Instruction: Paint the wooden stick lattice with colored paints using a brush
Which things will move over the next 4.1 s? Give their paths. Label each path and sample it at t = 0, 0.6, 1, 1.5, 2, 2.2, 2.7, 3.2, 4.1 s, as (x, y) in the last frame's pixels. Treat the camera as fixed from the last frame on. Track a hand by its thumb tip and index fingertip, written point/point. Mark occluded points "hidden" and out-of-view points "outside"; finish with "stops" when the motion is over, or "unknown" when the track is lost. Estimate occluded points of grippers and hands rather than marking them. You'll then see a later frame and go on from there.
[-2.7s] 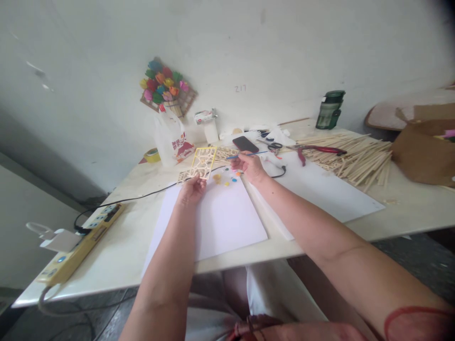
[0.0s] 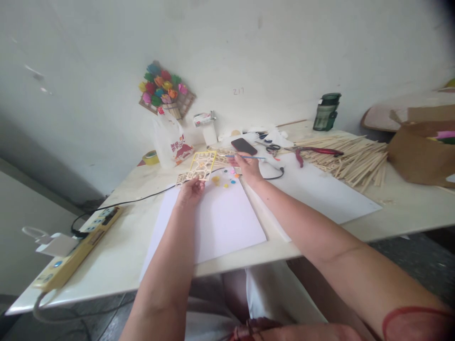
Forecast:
right hand: (232, 152)/(232, 156) (233, 152)/(234, 156) (236, 150)/(235, 153) (232, 154)/(232, 156) (241, 152)/(240, 153) (240, 149)/(239, 154) (238, 146)/(237, 154) (242, 145)/(241, 154) (231, 167)/(234, 173)

